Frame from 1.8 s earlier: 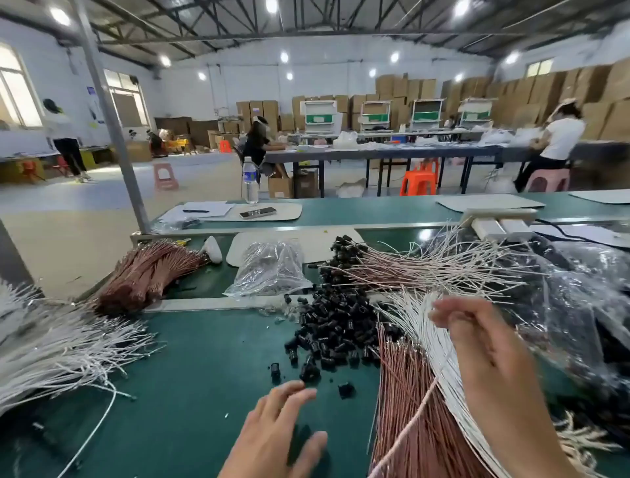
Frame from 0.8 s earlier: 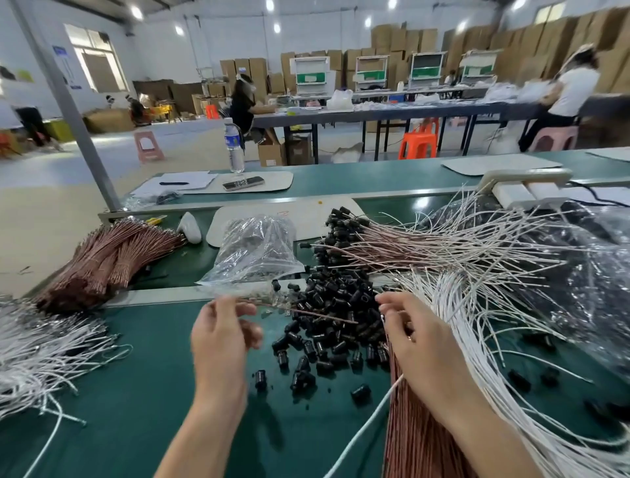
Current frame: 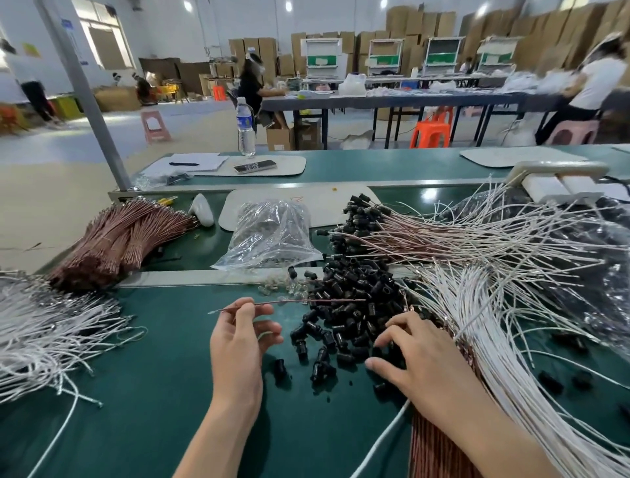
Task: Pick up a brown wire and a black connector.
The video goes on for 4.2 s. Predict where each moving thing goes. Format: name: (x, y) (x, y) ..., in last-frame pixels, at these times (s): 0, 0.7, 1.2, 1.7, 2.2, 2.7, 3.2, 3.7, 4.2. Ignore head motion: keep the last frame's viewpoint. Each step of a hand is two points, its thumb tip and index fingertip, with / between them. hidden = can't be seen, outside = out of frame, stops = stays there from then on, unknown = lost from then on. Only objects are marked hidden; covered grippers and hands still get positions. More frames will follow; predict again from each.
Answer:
brown wire: (285, 302) (310, 306) (314, 310) (316, 325) (321, 311) (357, 321) (382, 303) hidden hidden
black connector: hidden (395, 320) (392, 318) (390, 313) (390, 315) (382, 321) (405, 305) (493, 283) (491, 282)
left hand: (246, 304)/(253, 301) (262, 302)/(274, 305) (269, 301)/(282, 306) (275, 299)/(285, 309) (273, 304)/(280, 300) (342, 329)/(343, 321) (362, 314)/(364, 305) (419, 296)/(430, 291) (446, 280)/(445, 277)
right hand: (362, 358)/(372, 344) (388, 327)/(382, 297) (391, 330)/(384, 312) (388, 327)/(380, 304) (386, 329)/(381, 307) (387, 327)/(381, 310) (405, 317)/(403, 295) (483, 293)/(490, 277) (483, 292)/(487, 275)

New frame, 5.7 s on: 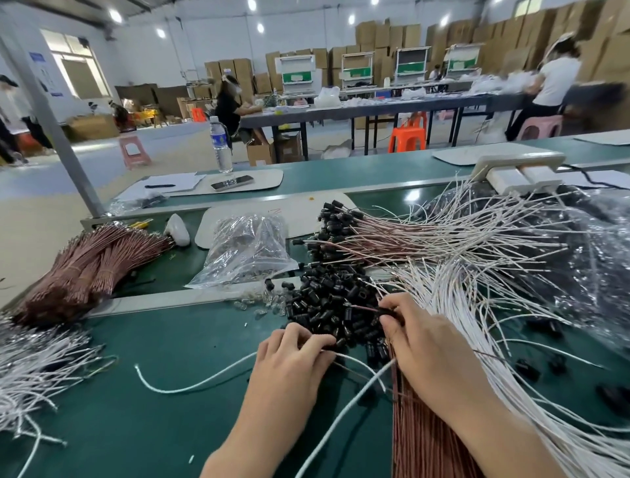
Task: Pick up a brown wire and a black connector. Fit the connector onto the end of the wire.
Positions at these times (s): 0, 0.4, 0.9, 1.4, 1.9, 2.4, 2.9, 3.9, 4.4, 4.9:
brown wire: (366, 309) (402, 327) (463, 359) (465, 360) (464, 362) (467, 363) (467, 363) (463, 347) stops
black connector: (388, 313) (399, 310) (365, 329) (370, 314) (367, 318) (364, 321) (361, 323) (362, 321) (355, 327) (357, 327)
white wire: (241, 361) (211, 373) (205, 373) (209, 375) (203, 379) (204, 381) (204, 382) (220, 400) (220, 400) (217, 404)
left hand: (332, 349)/(333, 335) (288, 326)/(294, 330) (287, 325)/(292, 329) (274, 322)/(286, 330) (264, 320)/(277, 325) (283, 328)/(285, 330) (286, 329)/(287, 329) (298, 339)/(304, 343) (321, 349)/(318, 339) (314, 337)/(312, 338)
right hand: (383, 321)/(378, 311) (399, 308)/(389, 298) (347, 332)/(348, 323) (355, 336)/(346, 332) (367, 335)/(348, 334) (358, 335)/(357, 311) (358, 335)/(354, 313) (362, 333)/(359, 314) (354, 342)/(352, 320) (357, 341)/(352, 322)

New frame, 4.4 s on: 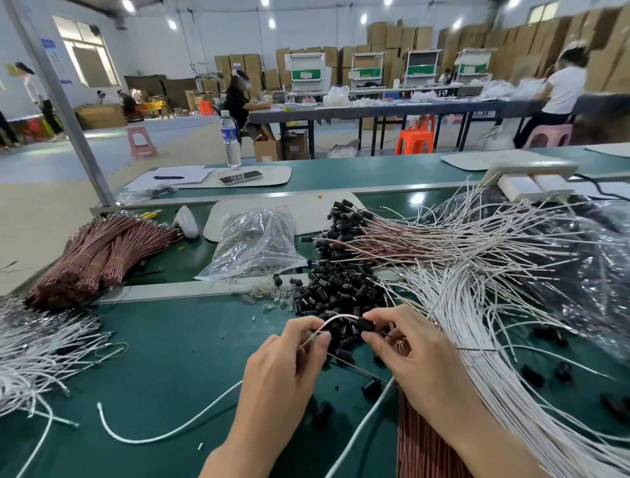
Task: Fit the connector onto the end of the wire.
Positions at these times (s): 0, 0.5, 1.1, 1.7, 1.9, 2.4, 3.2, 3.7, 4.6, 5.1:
brown wire: (469, 349) (468, 350) (464, 350) (464, 352) (461, 352) (458, 353) (455, 344) (359, 335) (454, 341) (356, 336)
black connector: (365, 324) (367, 324) (364, 331) (364, 329) (360, 332) (355, 338) (343, 335) (336, 332) stops
white wire: (231, 388) (228, 393) (228, 400) (229, 401) (226, 400) (224, 401) (224, 401) (221, 402) (222, 401) (224, 398)
left hand: (331, 344)/(329, 334) (324, 332)/(323, 333) (324, 336)/(327, 339) (324, 340)/(329, 341) (330, 338)/(333, 331) (334, 341)/(336, 341) (330, 339)/(329, 340) (323, 334)/(323, 337) (326, 336)/(326, 340) (336, 342)/(334, 329)
right hand: (364, 339)/(362, 317) (367, 338)/(362, 319) (365, 343)/(358, 324) (363, 342)/(356, 321) (359, 344)/(351, 324) (355, 349)/(344, 329) (357, 343)/(353, 335) (375, 335)/(363, 329) (358, 338)/(353, 335) (365, 337)/(365, 341)

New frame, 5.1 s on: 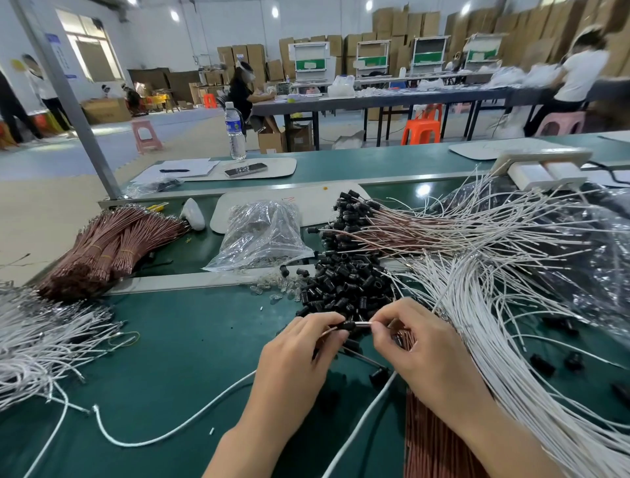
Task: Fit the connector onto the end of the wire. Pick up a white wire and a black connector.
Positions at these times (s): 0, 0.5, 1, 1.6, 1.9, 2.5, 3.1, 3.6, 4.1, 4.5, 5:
brown wire: (364, 326) (373, 319) (355, 318) (425, 314) (440, 303) (444, 301) (433, 302) (434, 300) (437, 306) stops
black connector: (345, 325) (331, 319) (300, 315) (354, 322) (382, 308) (386, 316) (377, 319) (383, 316) stops
white wire: (234, 385) (363, 309) (380, 294) (390, 289) (415, 290) (416, 296) (409, 299) (412, 299) (406, 290) stops
left hand: (344, 332)/(341, 319) (326, 326)/(325, 315) (291, 317)/(292, 311) (347, 331)/(351, 314) (350, 335)/(346, 318) (337, 331)/(349, 318) (343, 337)/(347, 314) (338, 328)/(353, 324) (353, 339)/(355, 338) (351, 337)/(354, 338) (350, 341)/(353, 342)
right hand: (373, 327)/(372, 331) (423, 294)/(425, 300) (514, 274)/(512, 273) (369, 311)/(354, 299) (404, 292)/(392, 284) (395, 301)/(385, 295) (375, 317)/(366, 306) (366, 322)/(368, 305) (379, 317)/(371, 292) (359, 329)/(359, 299) (357, 327)/(361, 301)

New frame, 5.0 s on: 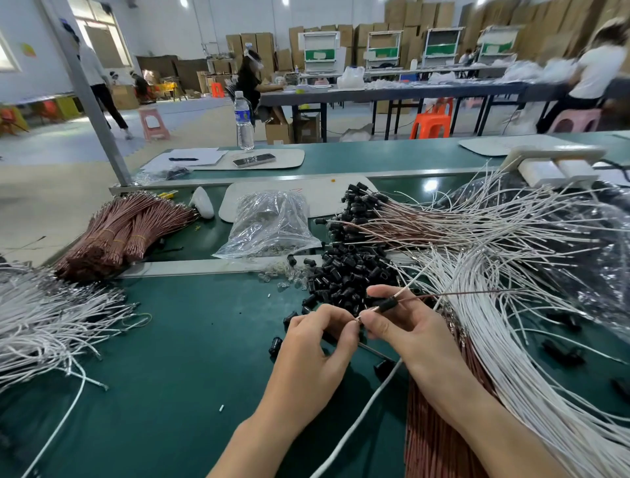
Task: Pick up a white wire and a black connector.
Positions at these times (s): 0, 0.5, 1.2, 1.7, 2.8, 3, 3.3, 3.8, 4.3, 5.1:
brown wire: (443, 294) (441, 288) (450, 289) (443, 291) (445, 298) (445, 296) (444, 299) (445, 301) (439, 296) (449, 307)
black connector: (387, 304) (389, 302) (409, 289) (404, 292) (403, 297) (402, 297) (400, 298) (398, 300) (390, 296) (398, 304)
white wire: (411, 282) (412, 282) (428, 276) (422, 281) (423, 286) (423, 285) (420, 286) (419, 286) (411, 280) (421, 290)
left hand: (355, 327)/(357, 328) (359, 327)/(361, 328) (316, 280)/(317, 279) (361, 309)/(363, 303) (360, 314)/(363, 306) (360, 314)/(363, 304) (363, 314)/(366, 301) (365, 322)/(366, 310) (361, 317)/(358, 313) (364, 318)/(361, 308)
right hand: (362, 314)/(367, 289) (362, 315)/(355, 307) (385, 296)/(372, 293) (382, 299)/(370, 294) (380, 303)/(366, 296) (378, 302)/(364, 296) (378, 307)/(362, 301) (375, 307)/(359, 308) (371, 307)/(356, 312) (372, 307)/(362, 314)

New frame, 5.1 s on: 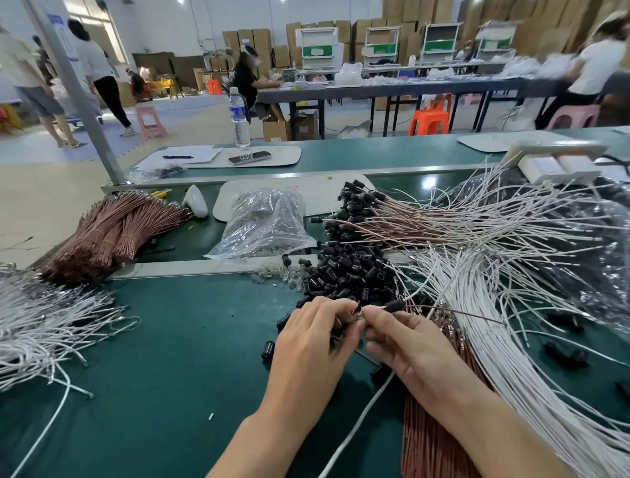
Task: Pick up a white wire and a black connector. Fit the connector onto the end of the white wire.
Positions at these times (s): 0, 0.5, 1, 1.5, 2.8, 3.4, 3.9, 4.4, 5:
brown wire: (448, 310) (446, 305) (436, 292) (436, 308) (431, 308) (431, 310) (428, 312) (428, 311) (417, 311)
black connector: (394, 306) (390, 301) (372, 300) (358, 311) (331, 315) (326, 311) (322, 311) (322, 314) (329, 315)
white wire: (418, 292) (416, 286) (405, 275) (404, 285) (412, 301) stops
left hand: (359, 322)/(356, 310) (358, 318)/(356, 310) (354, 315)/(352, 308) (348, 321)/(350, 307) (344, 313)/(341, 324) (344, 304)/(335, 314) (339, 304)/(336, 327) (335, 304)/(334, 335) (342, 308)/(335, 335)
right hand: (367, 310)/(357, 318) (372, 302)/(354, 305) (381, 299)/(362, 291) (369, 302)/(348, 308) (372, 311)/(359, 308) (367, 313)/(355, 311) (369, 314)/(354, 312) (368, 313)/(353, 314) (351, 311)/(335, 313)

